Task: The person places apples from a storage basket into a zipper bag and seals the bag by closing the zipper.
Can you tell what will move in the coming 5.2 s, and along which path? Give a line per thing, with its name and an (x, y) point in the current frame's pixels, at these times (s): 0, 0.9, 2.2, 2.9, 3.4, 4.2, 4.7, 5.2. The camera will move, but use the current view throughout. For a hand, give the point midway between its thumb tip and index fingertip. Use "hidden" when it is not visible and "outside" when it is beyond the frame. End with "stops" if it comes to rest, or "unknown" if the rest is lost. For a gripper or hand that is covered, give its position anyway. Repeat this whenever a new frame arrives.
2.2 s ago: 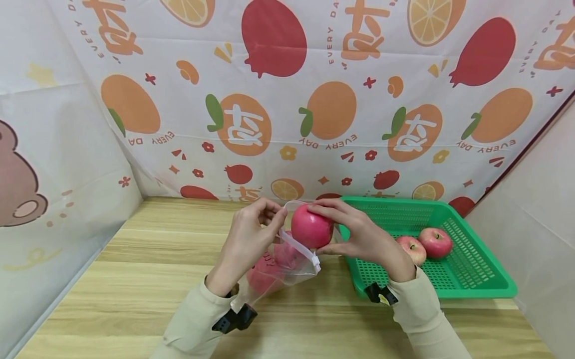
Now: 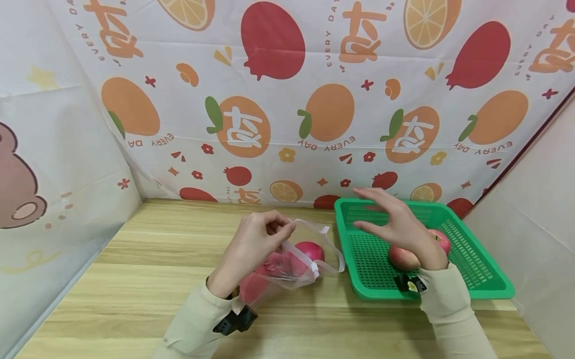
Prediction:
clear plastic zipper bag: (287, 264) (287, 255) (292, 244) (295, 247) (299, 249) stops
deep red apple: (308, 257) (313, 260) (315, 242) (319, 246) (324, 249) stops
red-pink apple: (404, 258) (404, 258) (404, 258) (399, 249) (397, 249) (392, 246) (389, 245) (387, 245)
left hand: (280, 230) (265, 200) (266, 190) (270, 191) (274, 194) stops
right hand: (341, 210) (370, 220) (376, 236) (380, 253) (379, 253) (374, 251) (369, 249) (367, 249)

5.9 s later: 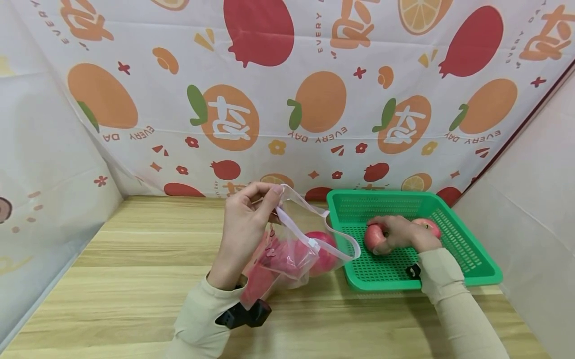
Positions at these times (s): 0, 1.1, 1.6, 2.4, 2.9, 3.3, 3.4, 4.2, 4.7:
red-pink apple: (379, 237) (373, 225) (371, 219) (371, 208) (372, 200) (376, 195) (377, 193) (384, 186) (384, 186)
right hand: (357, 239) (353, 226) (351, 220) (352, 211) (355, 205) (359, 200) (359, 199) (367, 195) (365, 195)

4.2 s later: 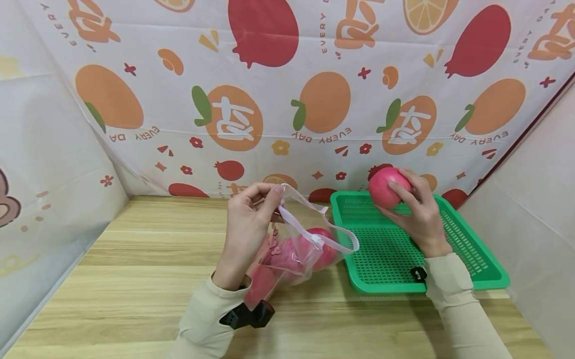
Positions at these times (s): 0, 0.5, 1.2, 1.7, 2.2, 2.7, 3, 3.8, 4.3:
clear plastic zipper bag: (296, 249) (297, 250) (296, 251) (294, 255) (292, 260) stops
deep red apple: (320, 247) (320, 249) (321, 250) (320, 255) (319, 263) (319, 266) (320, 269) stops
red-pink apple: (388, 187) (388, 187) (383, 188) (370, 194) (350, 211) (340, 221) (333, 226) (318, 227) (313, 226)
left hand: (269, 191) (270, 192) (271, 193) (272, 195) (273, 197) (274, 198) stops
right hand: (370, 196) (369, 196) (363, 197) (351, 206) (332, 228) (322, 240) (314, 245) (305, 238) (302, 235)

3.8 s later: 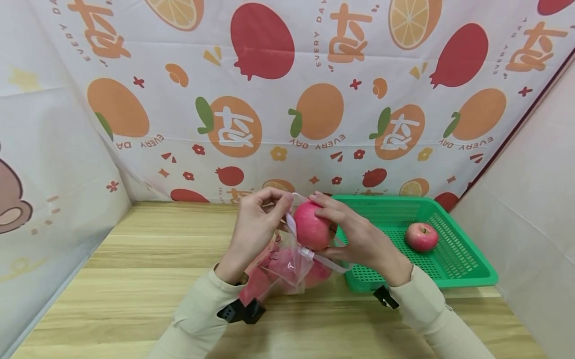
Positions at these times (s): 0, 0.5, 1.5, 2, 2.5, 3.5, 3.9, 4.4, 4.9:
red-pink apple: (314, 225) (309, 225) (286, 276) stops
right hand: (302, 236) (299, 233) (324, 220) (339, 209) (353, 203) (376, 198) (380, 199) (384, 207) (385, 211)

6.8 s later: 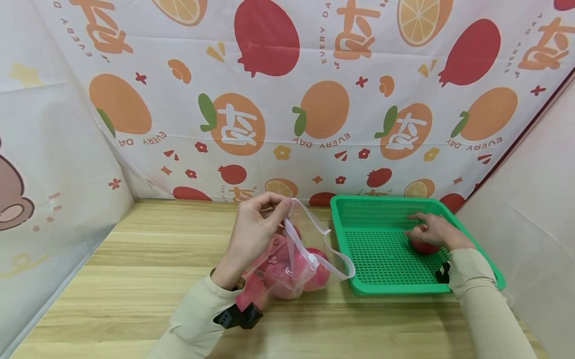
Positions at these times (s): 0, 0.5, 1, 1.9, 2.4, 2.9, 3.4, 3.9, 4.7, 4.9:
pink apple with yellow patch: (424, 239) (422, 241) (421, 241) (419, 240) (409, 237) (400, 233) (388, 229) (382, 227) (368, 221) (366, 219)
right hand: (392, 225) (396, 238) (395, 239) (392, 236) (382, 234) (374, 230) (362, 228) (357, 226) (343, 221) (341, 221)

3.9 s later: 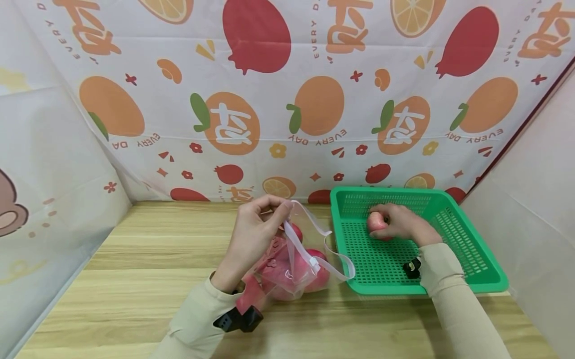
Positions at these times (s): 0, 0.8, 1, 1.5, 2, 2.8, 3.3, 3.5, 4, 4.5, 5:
pink apple with yellow patch: (381, 224) (366, 219) (364, 217) (357, 215) (353, 211) (350, 204) (353, 199) (356, 196) (361, 194) (364, 196) (365, 200)
right hand: (356, 223) (342, 219) (340, 219) (333, 217) (331, 213) (328, 206) (332, 201) (334, 199) (340, 197) (344, 201) (346, 206)

